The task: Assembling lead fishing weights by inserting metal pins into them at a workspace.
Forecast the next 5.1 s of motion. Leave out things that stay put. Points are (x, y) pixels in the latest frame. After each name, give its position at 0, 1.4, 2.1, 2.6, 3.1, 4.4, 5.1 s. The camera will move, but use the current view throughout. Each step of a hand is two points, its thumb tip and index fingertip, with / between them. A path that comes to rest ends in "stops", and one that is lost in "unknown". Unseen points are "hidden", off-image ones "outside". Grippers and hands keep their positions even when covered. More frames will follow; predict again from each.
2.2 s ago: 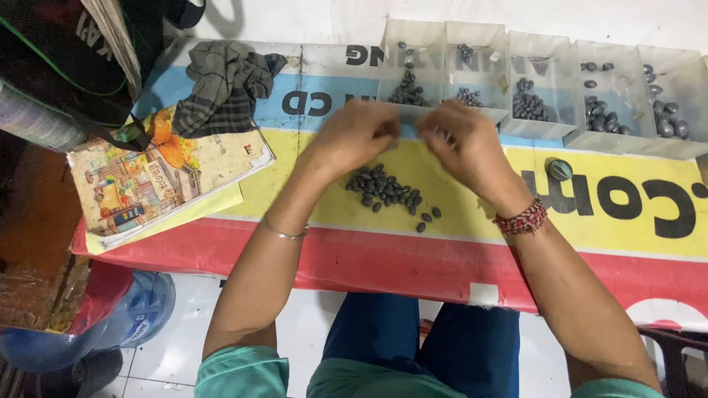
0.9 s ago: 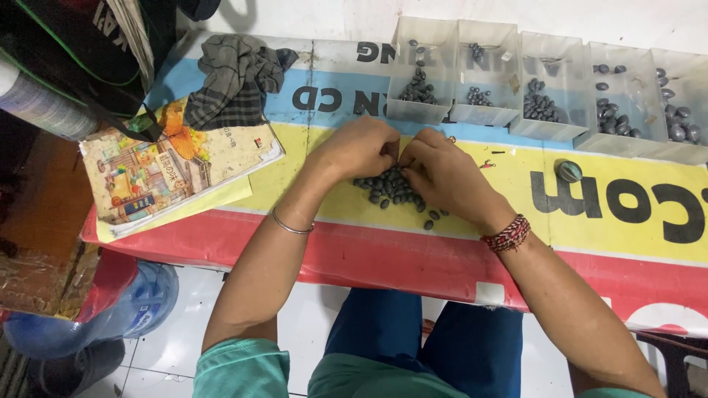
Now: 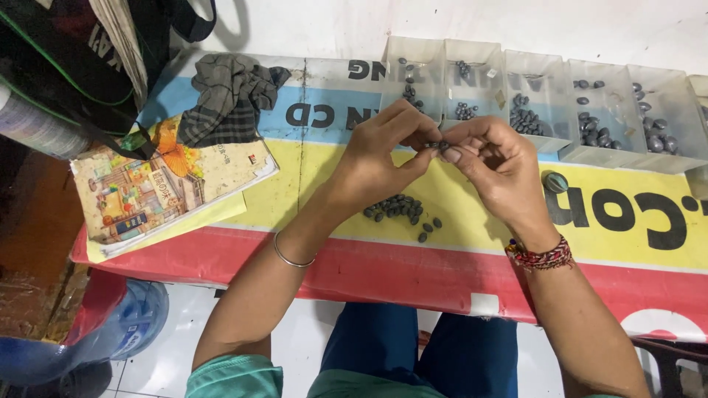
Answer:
dark oval lead weight: (440, 146) (439, 138) (440, 135) (437, 129) hidden hidden hidden
left hand: (433, 148)/(441, 137) (431, 137)/(440, 125) (434, 140)/(444, 125) (428, 134)/(434, 125) (402, 109)/(404, 107) (438, 154)/(445, 131) (449, 153)/(457, 131)
right hand: (447, 153)/(449, 134) (448, 143)/(450, 127) (445, 144)/(448, 128) (447, 136)/(451, 122) (442, 112)/(438, 114) (443, 158)/(446, 139) (452, 157)/(456, 141)

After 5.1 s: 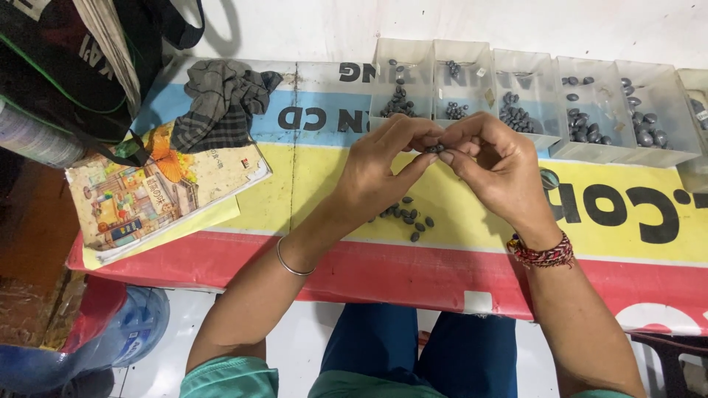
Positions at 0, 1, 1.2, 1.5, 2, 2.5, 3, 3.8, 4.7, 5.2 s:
dark oval lead weight: (437, 148) (438, 147) (430, 140) (407, 105) hidden hidden hidden hidden hidden hidden
thin metal pin: hidden hidden hidden (428, 127) hidden hidden hidden (424, 163) (429, 127) (432, 131)
left hand: (438, 152)/(443, 131) (439, 154)/(442, 136) (428, 146)/(431, 129) (404, 111)/(404, 102) (385, 175)/(388, 171) (383, 188)/(386, 184) (372, 174)/(369, 172) (379, 170)/(376, 175) (417, 153)/(423, 139) (394, 131)/(399, 122)
right hand: (441, 156)/(444, 141) (445, 156)/(451, 142) (434, 150)/(436, 139) (443, 142)/(432, 139) (413, 196)/(404, 188) (421, 209)/(410, 219) (421, 259)/(418, 272) (425, 165)/(420, 157) (426, 159)/(429, 141) (437, 135)/(436, 123)

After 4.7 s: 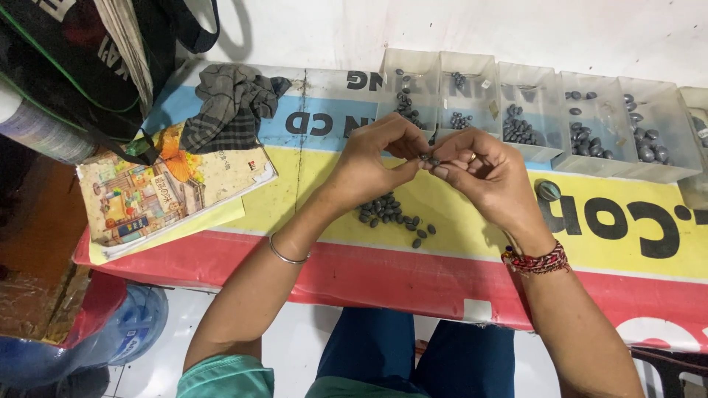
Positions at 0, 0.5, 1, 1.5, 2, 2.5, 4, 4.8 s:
dark oval lead weight: hidden hidden hidden hidden (431, 151) (439, 152) (411, 114) hidden
thin metal pin: (434, 137) (436, 141) (434, 140) (432, 140) (430, 139) hidden (440, 111) hidden
left hand: (421, 162)/(428, 149) (400, 140)/(405, 131) (392, 152)/(394, 146) (374, 175)/(379, 179) (419, 147)/(424, 136) (431, 145)/(440, 142) (403, 118)/(411, 111) (378, 188)/(378, 192)
right hand: (430, 168)/(434, 150) (441, 145)/(441, 133) (436, 147)/(425, 146) (404, 191)/(396, 185) (439, 162)/(442, 143) (439, 159)/(446, 141) (442, 119)/(436, 115) (404, 208)/(403, 202)

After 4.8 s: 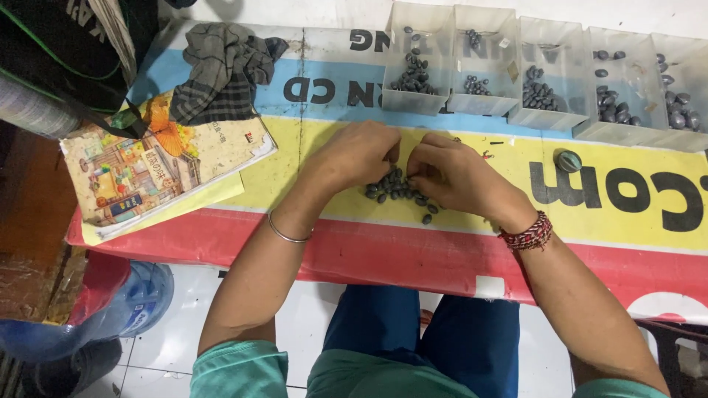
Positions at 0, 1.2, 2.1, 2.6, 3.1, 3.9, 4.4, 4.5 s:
dark oval lead weight: hidden (448, 122) (460, 126) (461, 130) (453, 119) (437, 93) hidden hidden
left hand: (385, 161)/(386, 165) (439, 119)/(452, 103) (454, 130)/(467, 104) (460, 136)/(471, 112) (441, 123)/(450, 108) (422, 104)/(431, 80) (419, 123)/(424, 116) (403, 151)/(404, 149)
right hand: (414, 182)/(412, 176) (454, 132)/(453, 110) (462, 131)/(472, 117) (462, 138)/(472, 123) (459, 125)/(463, 107) (447, 98)/(444, 84) (444, 134)/(432, 125) (427, 164)/(416, 161)

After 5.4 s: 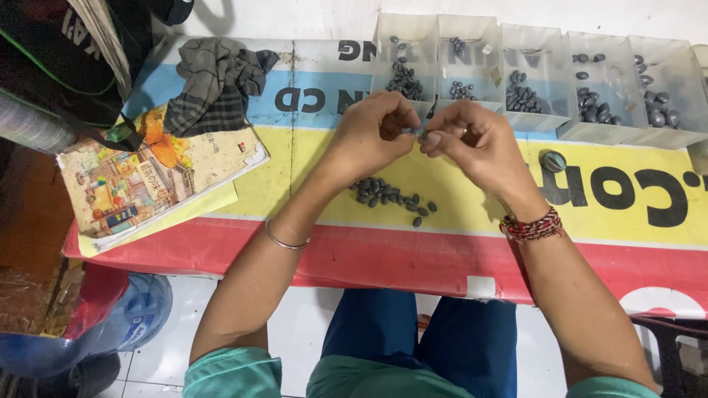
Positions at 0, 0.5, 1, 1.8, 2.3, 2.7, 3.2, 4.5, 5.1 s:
dark oval lead weight: (418, 133) (437, 124) (441, 126) (436, 124) (409, 73) hidden hidden hidden hidden
dark oval lead weight: hidden hidden hidden hidden hidden hidden hidden (413, 162) (437, 125)
left hand: (408, 137)/(416, 127) (429, 131)/(436, 106) (435, 133)/(444, 105) (427, 133)/(431, 111) (404, 90)/(405, 74) (363, 167)/(367, 164) (388, 188)/(394, 176) (405, 156)/(406, 147) (428, 128)/(434, 115)
right hand: (429, 138)/(426, 124) (445, 132)/(448, 112) (444, 133)/(450, 113) (439, 132)/(441, 115) (439, 90)/(429, 79) (396, 189)/(388, 181) (415, 190)/(402, 186) (422, 173)/(418, 165) (441, 136)/(445, 115)

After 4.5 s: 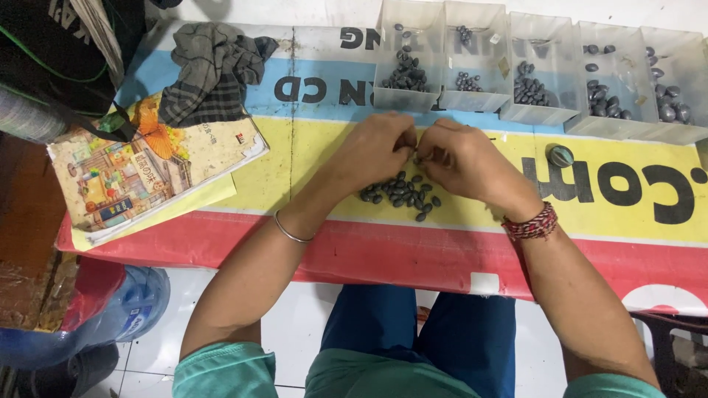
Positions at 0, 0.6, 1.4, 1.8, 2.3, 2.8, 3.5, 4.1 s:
dark oval lead weight: (417, 156) (445, 118) (450, 123) (451, 124) (418, 80) hidden hidden hidden
left hand: (410, 150)/(410, 141) (436, 121)/(442, 107) (442, 130)/(448, 115) (438, 126)/(449, 115) (408, 84)/(410, 54) (389, 168)/(388, 166) (435, 120)/(440, 110) (442, 123)/(439, 115)
right hand: (427, 167)/(423, 159) (449, 130)/(453, 107) (447, 129)/(461, 114) (449, 133)/(461, 117) (440, 86)/(432, 63) (412, 175)/(402, 170) (447, 128)/(451, 107) (450, 124)/(455, 116)

